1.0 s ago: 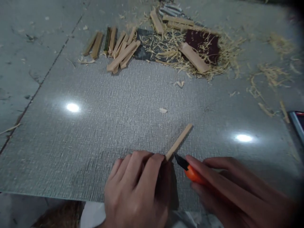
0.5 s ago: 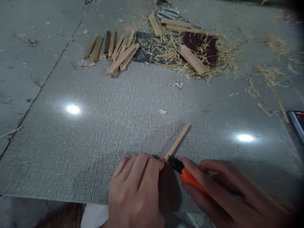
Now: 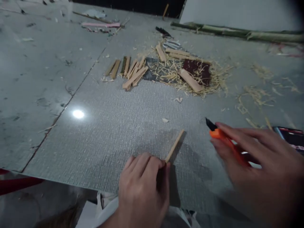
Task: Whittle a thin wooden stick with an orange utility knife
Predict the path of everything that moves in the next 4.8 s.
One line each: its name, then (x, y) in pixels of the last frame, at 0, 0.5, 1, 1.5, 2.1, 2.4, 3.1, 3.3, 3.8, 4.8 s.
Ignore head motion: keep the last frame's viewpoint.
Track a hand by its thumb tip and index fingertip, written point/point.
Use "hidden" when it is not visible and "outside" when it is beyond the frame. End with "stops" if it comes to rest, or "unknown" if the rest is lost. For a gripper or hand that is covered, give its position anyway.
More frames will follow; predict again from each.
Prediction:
thin wooden stick: (174, 148) (189, 135) (195, 112) (191, 106) (188, 106) (194, 111) (191, 119) (187, 116) (189, 116) (193, 123)
orange utility knife: (227, 143) (231, 131) (248, 116) (206, 132) (204, 129) (249, 119) (234, 126) (219, 131) (207, 138) (239, 135)
left hand: (160, 164)/(164, 174) (172, 142)/(175, 156) (182, 108)/(170, 129) (175, 104)/(167, 127) (176, 106)/(167, 131) (180, 107)/(168, 133) (190, 113)/(176, 142) (185, 110)/(173, 138) (188, 110)/(172, 139) (198, 114)/(174, 146)
right hand: (216, 143)/(213, 123) (199, 117)/(195, 123) (239, 96)/(218, 97) (195, 123)/(188, 120) (202, 120)/(198, 120) (250, 87)/(228, 104) (219, 109)/(209, 127) (205, 125)/(201, 134) (191, 135)/(187, 133) (217, 110)/(202, 117)

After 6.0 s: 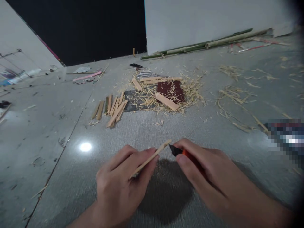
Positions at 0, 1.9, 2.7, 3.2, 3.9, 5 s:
thin wooden stick: (150, 160) (159, 153) (161, 150) (164, 150) (159, 149) (164, 150)
orange utility knife: (193, 162) (210, 162) (198, 168) (190, 172) (226, 125) (217, 152)
left hand: (151, 154)/(157, 154) (152, 157)/(158, 156) (151, 156)/(156, 154) (151, 157)/(156, 157) (152, 163)/(155, 161) (145, 168)/(152, 166)
right hand: (176, 154)/(176, 164) (180, 139)/(176, 146) unknown

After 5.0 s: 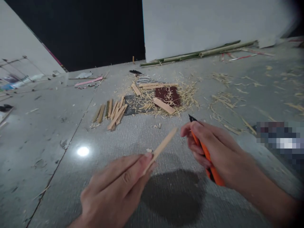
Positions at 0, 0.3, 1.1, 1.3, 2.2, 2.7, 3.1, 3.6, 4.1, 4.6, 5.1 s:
thin wooden stick: (160, 149) (165, 156) (164, 150) (164, 150) (162, 143) (164, 145) (161, 145) (160, 144) (164, 146) (158, 145) (163, 143)
orange utility knife: (206, 150) (203, 152) (203, 151) (202, 152) (185, 162) (181, 169) (178, 168) (201, 135) (184, 168) (183, 143) (201, 149)
left hand: (143, 164)/(149, 163) (159, 165)/(161, 156) (155, 158)/(159, 164) (153, 158)/(158, 160) (153, 156)/(157, 158) (153, 161)/(158, 166) (153, 159)/(157, 169) (151, 162)/(157, 165) (152, 163)/(159, 159) (152, 155)/(156, 162) (152, 159)/(157, 157)
right hand: (187, 121)/(183, 138) (176, 131)/(176, 140) (176, 133)/(173, 140) (178, 135)/(175, 142) (172, 158)/(170, 159) (165, 166)/(168, 172) (163, 166)/(164, 168) (187, 129)/(191, 141) (165, 162)/(170, 171) (169, 139)/(178, 148) (179, 123)/(176, 136)

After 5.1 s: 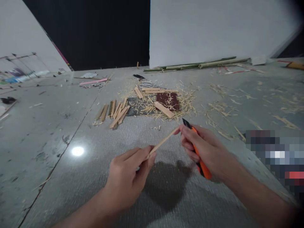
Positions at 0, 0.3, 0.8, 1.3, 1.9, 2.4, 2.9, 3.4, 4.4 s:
thin wooden stick: (163, 142) (166, 144) (168, 145) (171, 140) (170, 140) (170, 140) (170, 141) (170, 140) (167, 143)
orange utility knife: (197, 149) (199, 155) (201, 153) (201, 152) (202, 151) (202, 151) (201, 151) (202, 150) (202, 155)
left hand: (152, 155)/(157, 154) (154, 156)/(159, 154) (156, 159)/(159, 149) (150, 147)/(152, 160) (150, 150)/(151, 156) (150, 149)/(151, 156) (150, 149)/(151, 155) (150, 150)/(151, 154) (150, 151)/(150, 149)
right hand: (178, 125)/(175, 137) (175, 138)/(172, 140) (178, 135)/(178, 142) unknown

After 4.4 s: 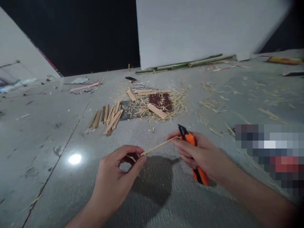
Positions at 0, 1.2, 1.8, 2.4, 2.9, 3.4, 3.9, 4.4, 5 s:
thin wooden stick: (160, 146) (152, 139) (159, 150) (158, 149) (134, 125) (145, 134) (156, 147) (157, 147) (154, 147)
orange utility knife: (193, 155) (186, 153) (193, 148) (193, 145) (199, 138) (191, 140) (178, 143) (178, 142) (177, 145)
left hand: (143, 156)/(143, 154) (139, 150)/(139, 151) (146, 160)/(144, 162) (144, 158)/(144, 162) (125, 142)/(121, 142) (135, 147)/(132, 148) (141, 158)/(145, 160) (140, 154)/(145, 156) (140, 154)/(147, 154)
right hand: (168, 137)/(166, 140) (168, 134)/(166, 142) (170, 136)/(172, 141) (170, 136)/(175, 143) (177, 129)/(178, 131) (179, 126)/(178, 132) (172, 134)/(173, 148) (171, 137)/(173, 147) (170, 140)/(170, 150)

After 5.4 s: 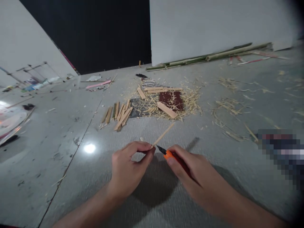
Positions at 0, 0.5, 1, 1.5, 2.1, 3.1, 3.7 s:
thin wooden stick: (162, 136) (165, 136) (158, 142) (157, 136) (160, 137) (137, 124) (135, 121)
orange utility knife: (176, 161) (174, 163) (180, 148) (180, 152) (176, 160) (175, 160) (182, 158)
left hand: (150, 148)/(152, 150) (150, 151)/(153, 152) (151, 152)/(151, 154) (148, 150)/(147, 153) (150, 151)/(149, 155) (134, 134)/(131, 139) (132, 132)/(127, 137)
right hand: (166, 157)/(172, 169) (164, 160)/(169, 171) (171, 146)/(177, 154) (169, 150)/(175, 158) (166, 159)/(172, 165) (162, 161)/(165, 158) (180, 157)/(172, 153)

